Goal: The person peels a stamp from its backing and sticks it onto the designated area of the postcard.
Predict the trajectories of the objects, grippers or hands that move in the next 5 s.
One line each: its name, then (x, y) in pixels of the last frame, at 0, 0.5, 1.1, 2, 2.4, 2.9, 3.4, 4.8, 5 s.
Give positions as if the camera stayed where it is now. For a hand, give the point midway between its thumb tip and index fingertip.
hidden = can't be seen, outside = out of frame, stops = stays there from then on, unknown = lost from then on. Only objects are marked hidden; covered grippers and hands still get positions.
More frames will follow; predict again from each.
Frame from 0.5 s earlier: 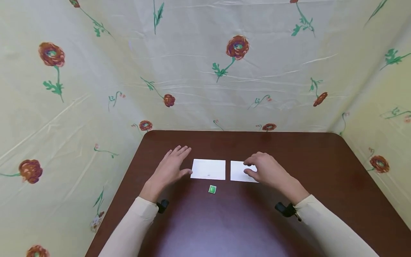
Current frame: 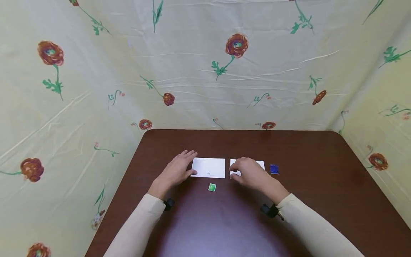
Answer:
green postage stamp: (212, 187) (212, 187) (212, 187) (212, 187) (213, 184) (213, 180) (215, 173) stops
left hand: (190, 162) (192, 165) (192, 164) (192, 166) (192, 166) (191, 164) (190, 161) (205, 169) (205, 170)
right hand: (224, 174) (216, 181) (209, 186) (209, 183) (210, 182) (211, 177) (213, 171) stops

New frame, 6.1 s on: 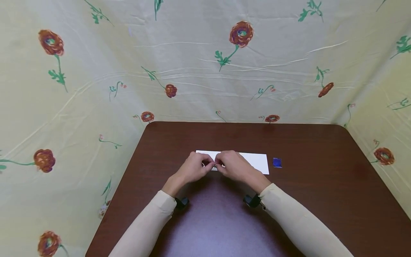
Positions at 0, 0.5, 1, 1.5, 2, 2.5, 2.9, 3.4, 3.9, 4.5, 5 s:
white stamp backing paper: hidden hidden hidden hidden hidden (217, 166) (220, 166) (219, 174) (215, 189) stops
left hand: (208, 165) (208, 166) (206, 165) (207, 165) (207, 167) (204, 168) (200, 166) stops
right hand: (210, 165) (210, 165) (210, 165) (210, 165) (210, 165) (214, 166) (216, 166) (215, 175) (213, 186) (213, 186) (214, 181)

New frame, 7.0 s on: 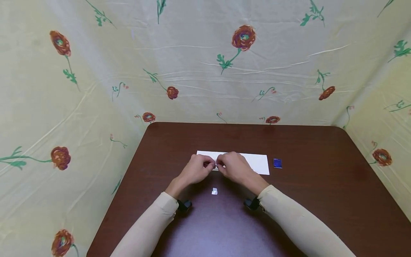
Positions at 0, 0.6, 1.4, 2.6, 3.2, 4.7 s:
green postage stamp: (215, 165) (217, 166) (218, 162) (224, 152) (225, 154) (225, 157)
left hand: (208, 165) (207, 165) (210, 161) (215, 150) (217, 153) (217, 156)
right hand: (212, 165) (215, 165) (216, 160) (221, 151) (222, 154) (222, 157)

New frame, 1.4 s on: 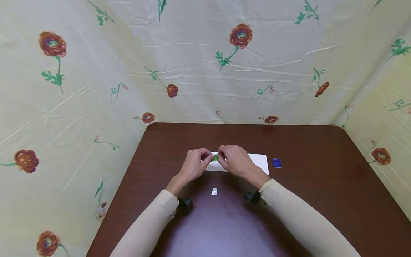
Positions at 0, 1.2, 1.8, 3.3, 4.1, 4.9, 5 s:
green postage stamp: (216, 158) (222, 148) (223, 151) (223, 155) stops
left hand: (207, 157) (214, 147) (215, 150) (215, 154) unknown
right hand: (214, 156) (219, 148) (221, 151) stops

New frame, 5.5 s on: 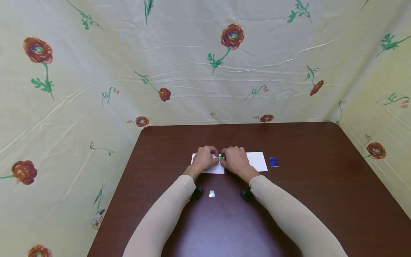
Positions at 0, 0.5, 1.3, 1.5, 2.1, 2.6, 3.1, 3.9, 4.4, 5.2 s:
left hand: (211, 157) (212, 157) (211, 158) (211, 158) (208, 150) (215, 149) (224, 154) (228, 160) stops
right hand: (216, 157) (216, 157) (217, 158) (216, 157) (227, 150) (241, 145) (250, 144) (262, 154) (268, 161) (268, 161)

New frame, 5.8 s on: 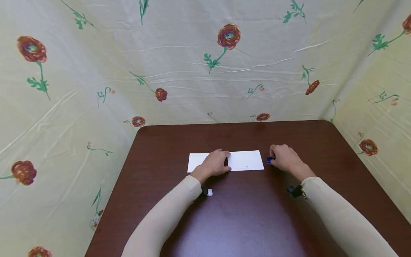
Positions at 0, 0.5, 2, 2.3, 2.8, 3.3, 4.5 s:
blue postage stamp: (270, 161) (269, 161) (251, 166) (247, 169) (243, 171) (242, 171) (238, 170)
left hand: (224, 161) (224, 161) (225, 158) (229, 159) (236, 168) (234, 169) (230, 166)
right hand: (265, 159) (266, 161) (247, 165) (244, 168) (241, 169) (238, 169) (235, 169)

